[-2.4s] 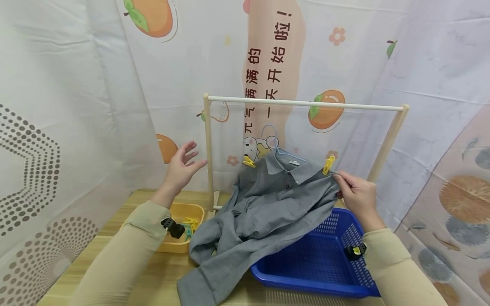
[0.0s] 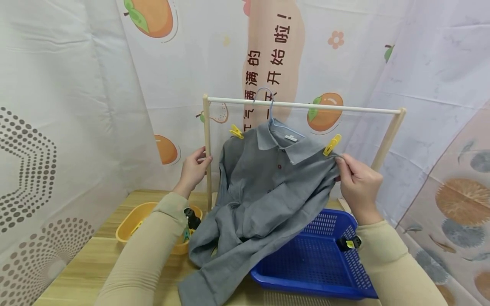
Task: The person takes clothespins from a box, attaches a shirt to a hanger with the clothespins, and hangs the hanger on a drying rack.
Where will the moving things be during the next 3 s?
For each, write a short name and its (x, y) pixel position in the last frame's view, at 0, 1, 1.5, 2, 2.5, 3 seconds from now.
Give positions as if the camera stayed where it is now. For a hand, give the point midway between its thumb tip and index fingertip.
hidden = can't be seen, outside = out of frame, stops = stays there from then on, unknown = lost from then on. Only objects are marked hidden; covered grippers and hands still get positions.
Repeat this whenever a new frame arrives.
grey shirt on a blue hanger with yellow clothespins: (266, 191) (258, 176) (255, 179) (252, 188) (243, 194) (239, 195)
right hand: (339, 158) (327, 134) (316, 137) (306, 153) (285, 162) (277, 165)

